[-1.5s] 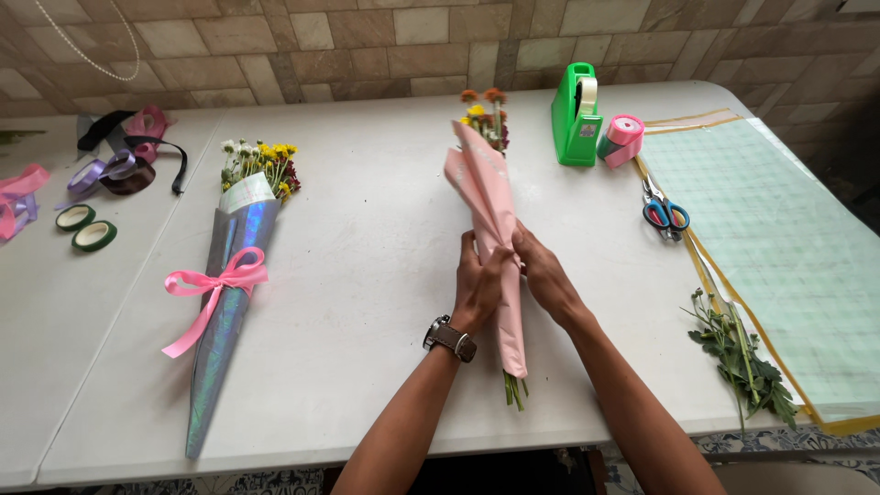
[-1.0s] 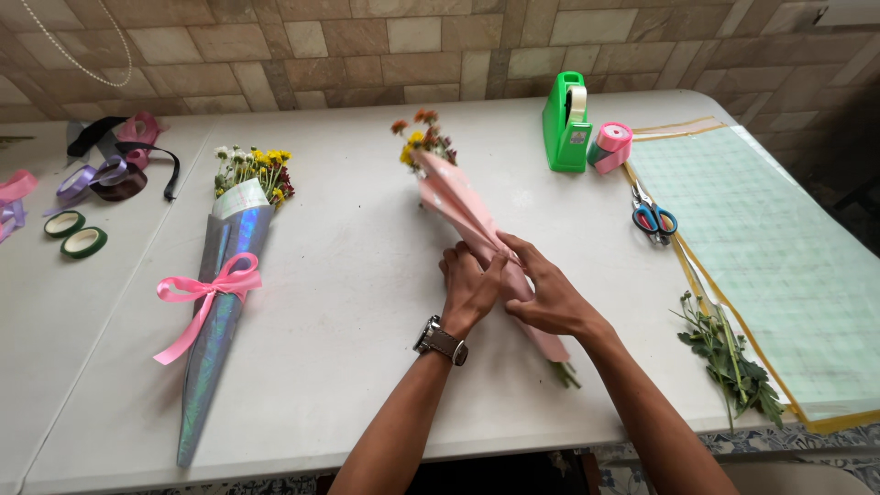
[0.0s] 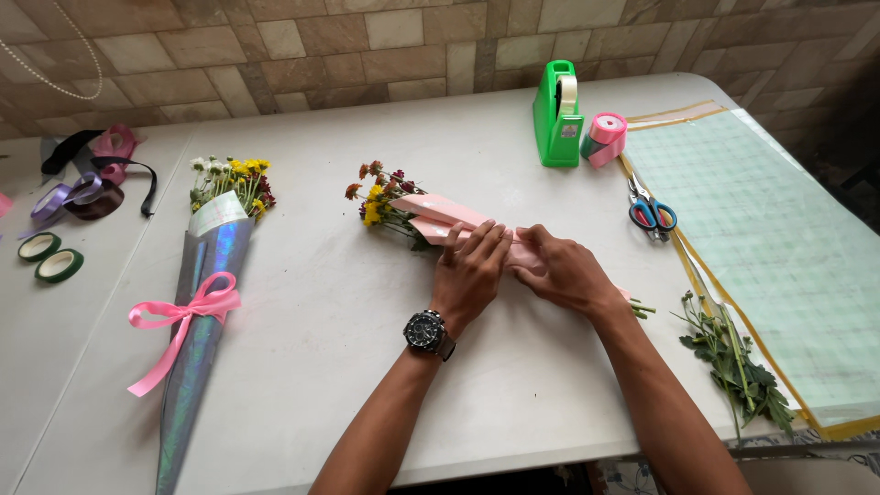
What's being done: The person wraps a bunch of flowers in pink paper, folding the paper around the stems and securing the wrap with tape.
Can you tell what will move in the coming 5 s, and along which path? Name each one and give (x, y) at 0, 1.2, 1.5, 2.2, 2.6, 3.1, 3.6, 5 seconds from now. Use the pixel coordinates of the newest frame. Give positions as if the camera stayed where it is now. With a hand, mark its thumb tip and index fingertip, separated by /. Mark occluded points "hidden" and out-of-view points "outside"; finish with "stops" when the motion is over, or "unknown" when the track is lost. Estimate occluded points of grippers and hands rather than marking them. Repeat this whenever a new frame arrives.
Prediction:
flower bouquet wrapped in pink paper: (484, 238) (508, 188) (507, 184) (526, 262) (535, 270) (541, 263) (544, 262) (524, 265)
green tape dispenser: (557, 117) (557, 117) (569, 113) (575, 206) (580, 216) stops
strip of clear tape: hidden hidden hidden hidden hidden hidden (628, 246) (611, 276)
left hand: (504, 252)/(510, 235) (529, 203)/(532, 192) (533, 201)/(535, 192) (531, 280)/(558, 271) (540, 288)/(604, 266) (547, 280)/(605, 260) (550, 283)/(605, 260) (558, 287)/(546, 277)
right hand: (520, 269)/(521, 238) (562, 141)/(596, 121) (565, 127)/(589, 130) (586, 231)/(613, 232) (603, 211)/(610, 228) (616, 223)/(618, 242) (642, 262)/(641, 278) (611, 282)/(645, 307)

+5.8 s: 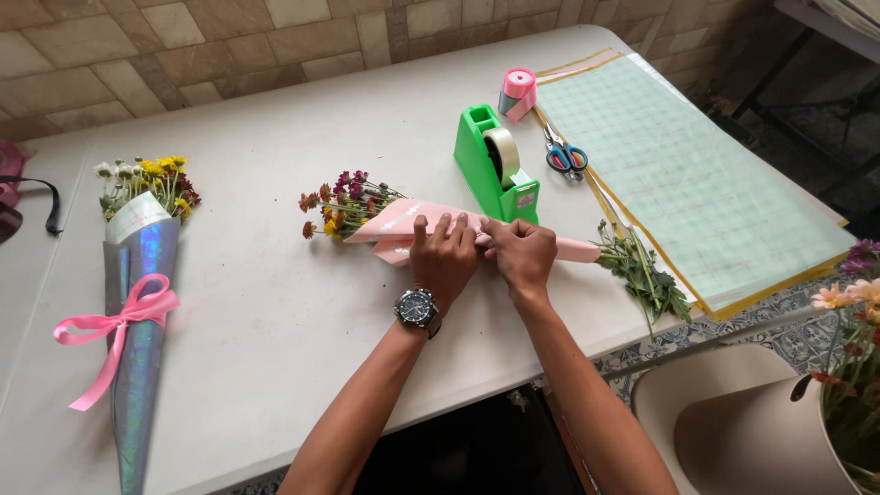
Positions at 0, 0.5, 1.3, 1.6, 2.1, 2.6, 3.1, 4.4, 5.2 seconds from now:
flower bouquet wrapped in pink paper: (445, 230) (447, 233) (445, 235) (444, 232) (444, 230) (446, 225) (437, 229) (429, 232) (368, 231)
strip of clear tape: (483, 237) (482, 246) (489, 263) (494, 266) hidden hidden hidden hidden hidden
left hand: (478, 231)/(471, 235) (472, 231)/(470, 235) (477, 236)/(474, 231) (478, 237)/(473, 229) (484, 251)/(474, 228) (472, 238)/(470, 223) (454, 238)/(459, 227) (442, 270)/(444, 218) (361, 243)/(328, 225)
right hand: (483, 218)/(493, 245) (487, 227)/(489, 246) (482, 236)/(490, 268) (482, 242)/(489, 265) (493, 237)/(509, 266) (500, 262)/(537, 260) (477, 243)/(480, 234) (483, 273)/(484, 220) (403, 278)/(421, 243)

